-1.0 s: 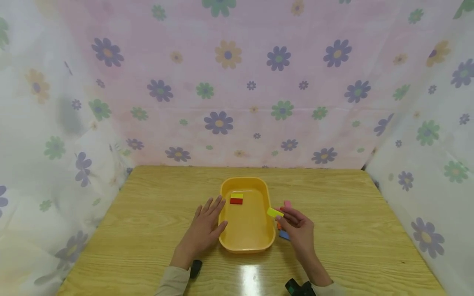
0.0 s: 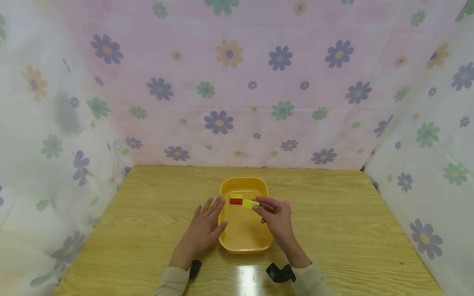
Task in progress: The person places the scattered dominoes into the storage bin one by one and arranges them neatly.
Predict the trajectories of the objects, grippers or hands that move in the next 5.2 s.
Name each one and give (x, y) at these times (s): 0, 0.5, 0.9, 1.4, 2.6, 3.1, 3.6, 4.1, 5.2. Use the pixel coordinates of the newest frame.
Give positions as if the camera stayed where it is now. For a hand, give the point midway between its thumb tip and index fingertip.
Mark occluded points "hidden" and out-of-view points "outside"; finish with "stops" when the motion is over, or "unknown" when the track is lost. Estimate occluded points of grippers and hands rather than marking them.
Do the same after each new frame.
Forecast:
yellow domino: (250, 204) (244, 192) (238, 192) (236, 204) stops
right hand: (250, 202) (242, 189) (236, 188) (233, 200) (235, 201) (235, 201) (235, 201) (235, 201) (255, 182)

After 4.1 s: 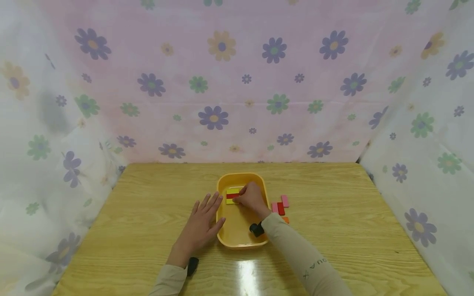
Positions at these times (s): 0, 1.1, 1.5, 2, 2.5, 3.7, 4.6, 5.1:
right hand: (231, 198) (251, 178) (266, 180) (278, 190) (283, 197) (280, 199) stops

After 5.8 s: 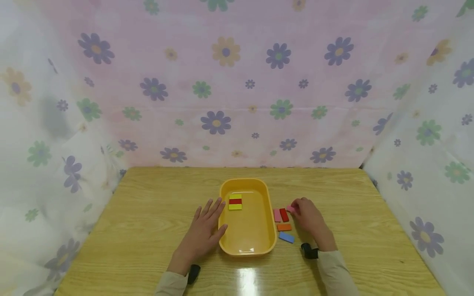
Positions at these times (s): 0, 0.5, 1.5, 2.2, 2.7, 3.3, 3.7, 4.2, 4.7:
pink domino: (291, 210) (297, 211) (268, 215) (253, 203) (243, 197) (241, 193) (239, 193) (234, 202) (236, 214)
right hand: (286, 209) (290, 212) (262, 213) (252, 201) (244, 193) (242, 190) (239, 190) (232, 197) (233, 207)

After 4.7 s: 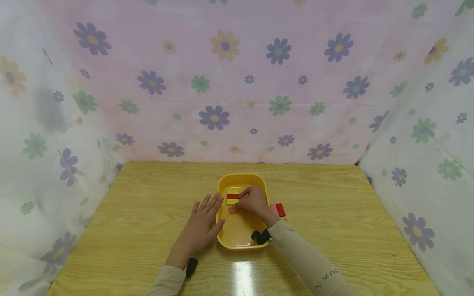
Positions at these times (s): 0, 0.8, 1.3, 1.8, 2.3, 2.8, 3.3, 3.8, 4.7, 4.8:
right hand: (231, 203) (232, 201) (232, 201) (232, 200) (232, 200) (234, 198) (257, 179) (274, 193) (277, 211) (277, 211)

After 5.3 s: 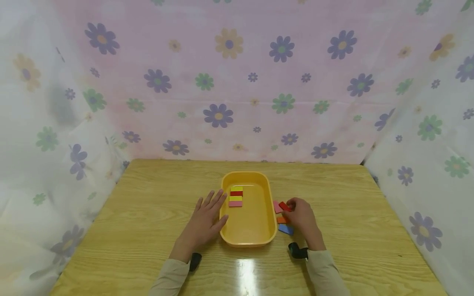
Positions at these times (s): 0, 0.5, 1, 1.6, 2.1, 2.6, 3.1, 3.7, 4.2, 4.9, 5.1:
red domino: (284, 206) (285, 206) (288, 205) (286, 206) (285, 200) (275, 200) (262, 196) (248, 187) (238, 184) (238, 210) (237, 210)
right hand: (281, 209) (281, 209) (284, 207) (282, 207) (283, 199) (276, 199) (263, 195) (249, 184) (238, 181) (235, 205) (237, 207)

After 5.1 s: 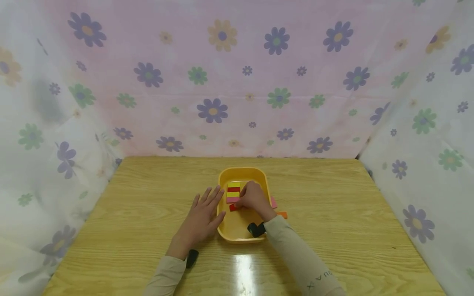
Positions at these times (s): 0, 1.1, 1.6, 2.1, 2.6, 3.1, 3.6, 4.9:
right hand: (233, 204) (233, 203) (232, 202) (233, 201) (238, 191) (267, 181) (276, 194) (277, 214)

